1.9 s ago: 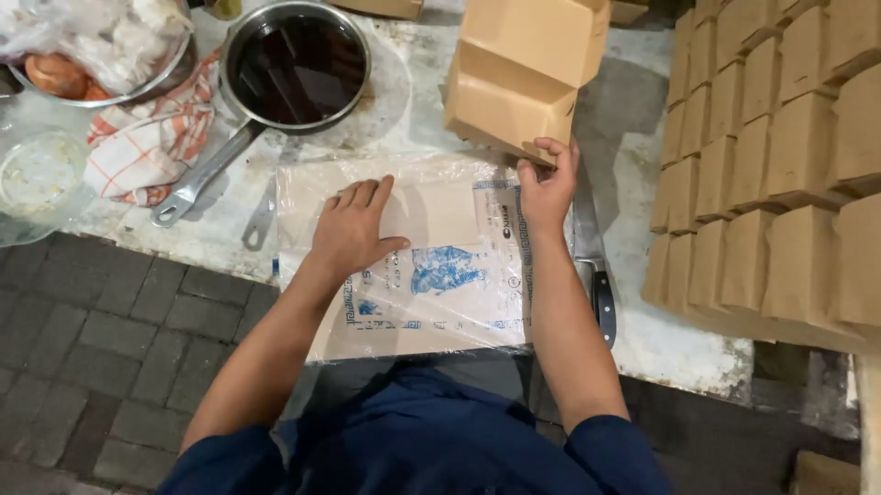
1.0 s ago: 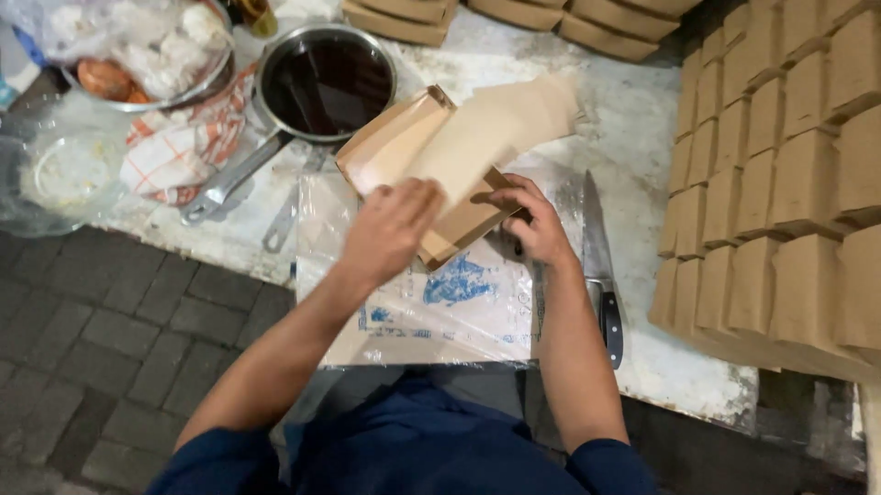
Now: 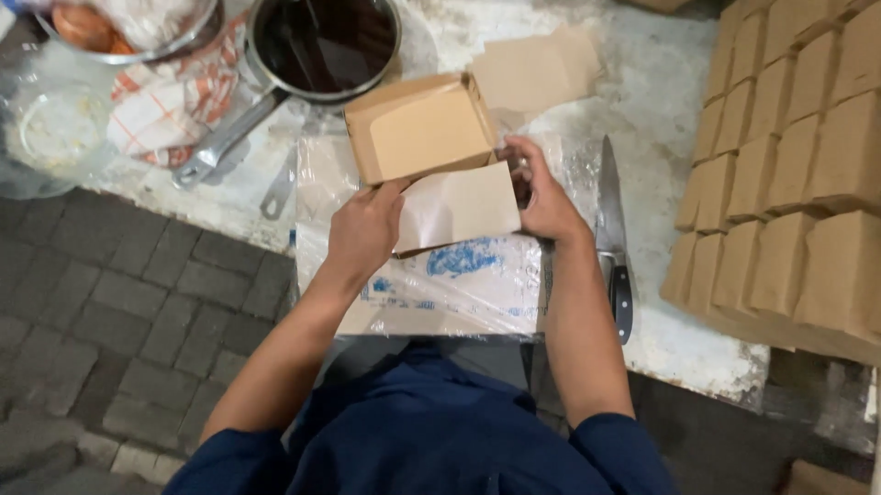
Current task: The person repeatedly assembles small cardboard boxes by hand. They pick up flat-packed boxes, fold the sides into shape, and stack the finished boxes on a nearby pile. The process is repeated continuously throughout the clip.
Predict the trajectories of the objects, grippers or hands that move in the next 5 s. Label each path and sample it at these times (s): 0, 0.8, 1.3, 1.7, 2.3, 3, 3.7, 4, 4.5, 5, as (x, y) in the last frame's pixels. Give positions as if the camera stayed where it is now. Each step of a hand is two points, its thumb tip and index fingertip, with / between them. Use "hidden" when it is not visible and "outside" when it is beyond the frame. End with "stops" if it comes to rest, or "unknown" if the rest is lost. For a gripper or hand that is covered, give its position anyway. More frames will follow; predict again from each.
brown cardboard clamshell box: (432, 158) (427, 167) (427, 169) (427, 172) (422, 170) (453, 192) (443, 175) (443, 177) (480, 152) (618, 173)
brown paper liner sheet: (457, 206) (452, 215) (442, 218) (440, 220) (433, 221) hidden hidden hidden hidden hidden
left hand: (396, 200)/(406, 187) (404, 213)/(410, 194) (407, 237)/(407, 241) (398, 234)/(389, 222) (378, 174)/(351, 160) (421, 268)/(417, 198) (435, 241)/(404, 190) (433, 245)/(399, 196) (462, 218)/(444, 154) (545, 272)/(512, 219)
right hand: (487, 218)/(508, 140) (497, 207)/(478, 180) (487, 237)/(476, 194) (490, 237)/(478, 190) (486, 233)/(475, 163) (500, 190)/(514, 156) (442, 238)/(448, 202) (443, 240)/(450, 206) (498, 227)/(476, 201) (507, 161)/(498, 141)

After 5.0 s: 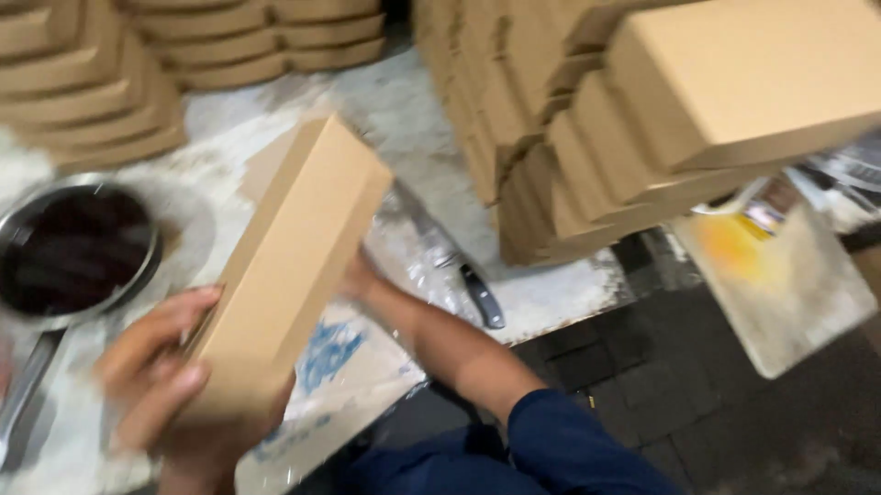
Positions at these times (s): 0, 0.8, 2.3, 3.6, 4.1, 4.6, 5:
brown cardboard clamshell box: (286, 268) outside hidden hidden hidden hidden hidden
brown cardboard clamshell box: hidden hidden hidden (216, 182) (289, 278) (262, 342) (275, 383)
left hand: (294, 376)/(189, 379) (621, 120)/(853, 109) (289, 272)/(293, 308) (195, 240)/(191, 219) (255, 297)/(210, 260) (180, 345)/(208, 337) (200, 329)/(212, 314)
right hand: (329, 243)/(313, 231) (377, 133)/(395, 148) (300, 319)/(313, 303) (320, 294)/(323, 195) (319, 286)/(304, 268) (328, 247)/(312, 237) (285, 231)/(292, 200)

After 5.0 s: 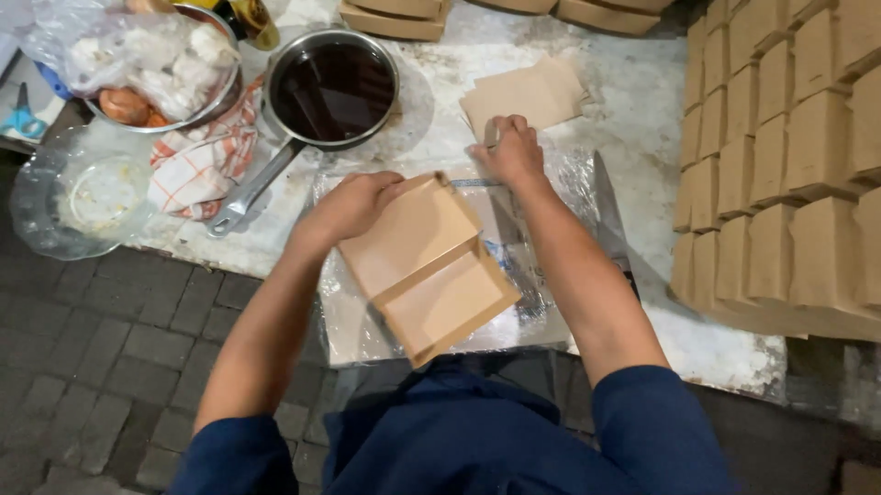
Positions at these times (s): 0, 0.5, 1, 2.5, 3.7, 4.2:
brown cardboard clamshell box: (424, 264) (433, 246) (428, 255) (419, 260) stops
brown paper liner sheet: (520, 102) (535, 93) (516, 183) (440, 294) stops
left hand: (400, 189)/(407, 183) (421, 202)/(420, 167) (462, 220)/(450, 183) (408, 330)/(411, 324) (408, 324)/(402, 321) (403, 315)/(415, 293)
right hand: (476, 146)/(494, 122) (539, 118)/(537, 115) (603, 174)/(554, 180) (500, 293)/(487, 263) (494, 301)/(480, 257) (494, 295)/(477, 254)

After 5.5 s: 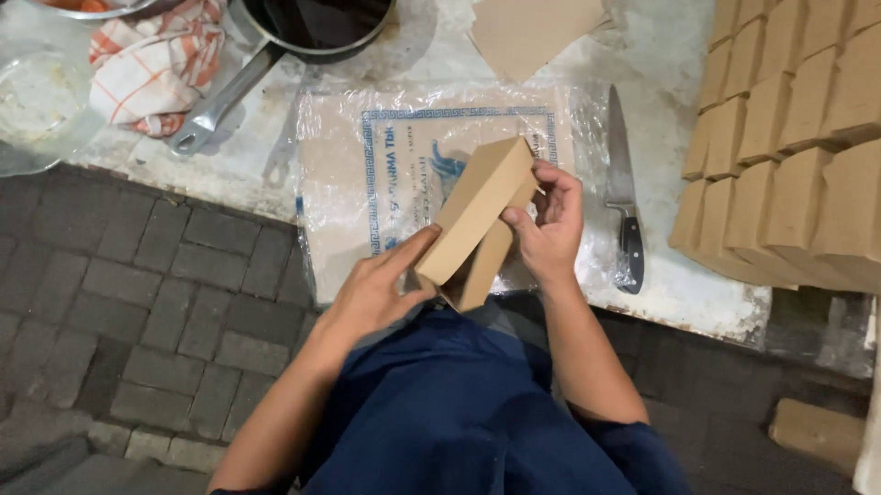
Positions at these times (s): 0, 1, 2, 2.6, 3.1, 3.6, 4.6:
brown cardboard clamshell box: (478, 223) (478, 195) hidden hidden outside hidden hidden
left hand: (437, 292)/(437, 229) (459, 271)/(442, 235) unknown
right hand: (502, 211)/(542, 174) (484, 263)/(496, 229) (521, 288)/(514, 254) outside outside (870, 413)/(861, 445) (488, 80)/(503, 57)

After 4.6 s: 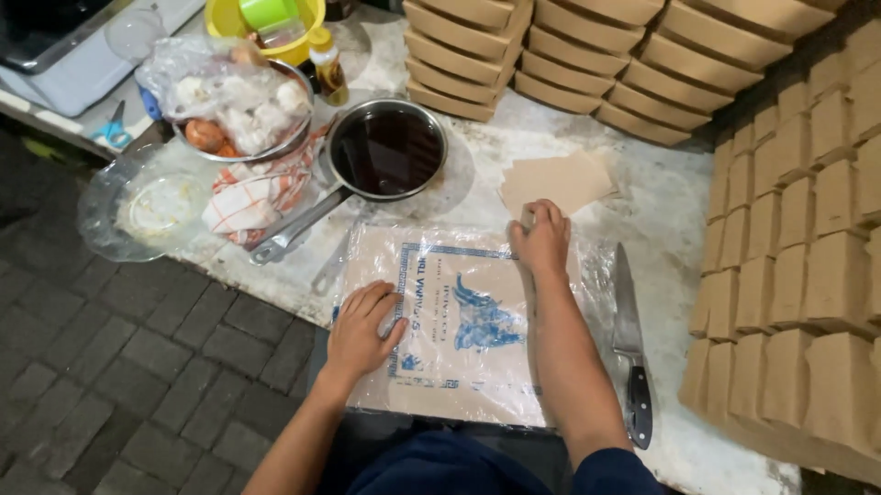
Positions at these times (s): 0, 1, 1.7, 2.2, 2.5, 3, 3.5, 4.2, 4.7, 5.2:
brown cardboard clamshell box: hidden outside (507, 181) (528, 187) (532, 188) (526, 197) (527, 192) (514, 188) stops
left hand: (406, 321)/(401, 298) outside (487, 227)/(463, 206) (504, 230)/(488, 202) (509, 233)/(495, 210) (501, 241)/(486, 202) (499, 234)/(490, 205) (494, 235)/(484, 212) (489, 237)/(480, 214) (485, 238)/(478, 215)
right hand: (514, 226)/(528, 210) (520, 220)/(525, 208) (510, 260)/(558, 174) (512, 229)/(558, 180) (522, 232)/(557, 185) (522, 229)/(545, 190) (629, 213)/(621, 174) outside/(838, 488) (857, 462)/(858, 483) (862, 466)/(860, 480)

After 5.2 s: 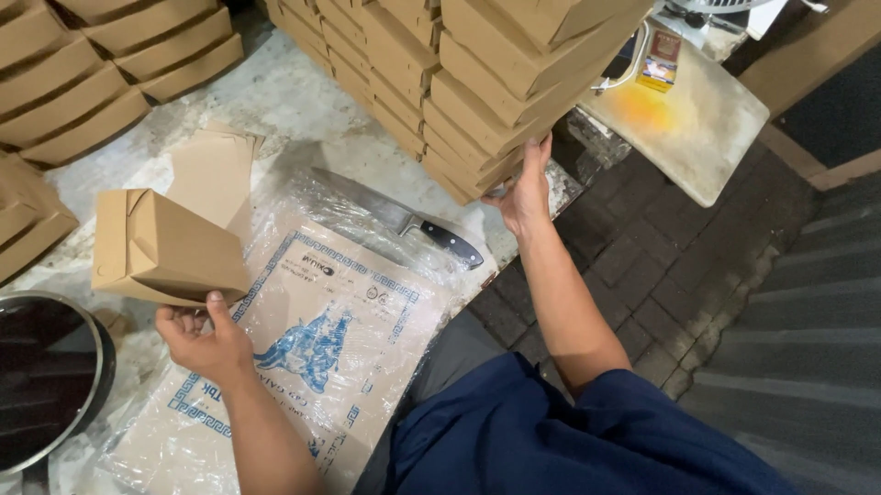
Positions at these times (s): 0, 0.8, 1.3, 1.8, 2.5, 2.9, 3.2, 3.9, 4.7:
brown cardboard clamshell box: (168, 249) (197, 235) (318, 275) (296, 306) (309, 332) (300, 335) (306, 329) (321, 348) (267, 368)
brown paper liner sheet: hidden hidden hidden hidden (191, 204) (191, 204) (191, 204) (198, 199) (288, 367)
left hand: (211, 303)/(175, 301) (222, 291)/(183, 294) (313, 331)/(283, 303) (296, 358)/(267, 368) (204, 363)/(211, 354) (126, 387)/(132, 365) (319, 412)/(255, 403) (311, 436)/(269, 414) (350, 406)/(307, 385)
right hand: (532, 131)/(549, 131) (432, 308)/(441, 259) (338, 319)/(359, 218) (351, 324)/(346, 242) (397, 283)/(358, 231) (371, 272)/(376, 271) (248, 223)/(230, 201) (237, 227)/(234, 222) (351, 382)/(344, 380)

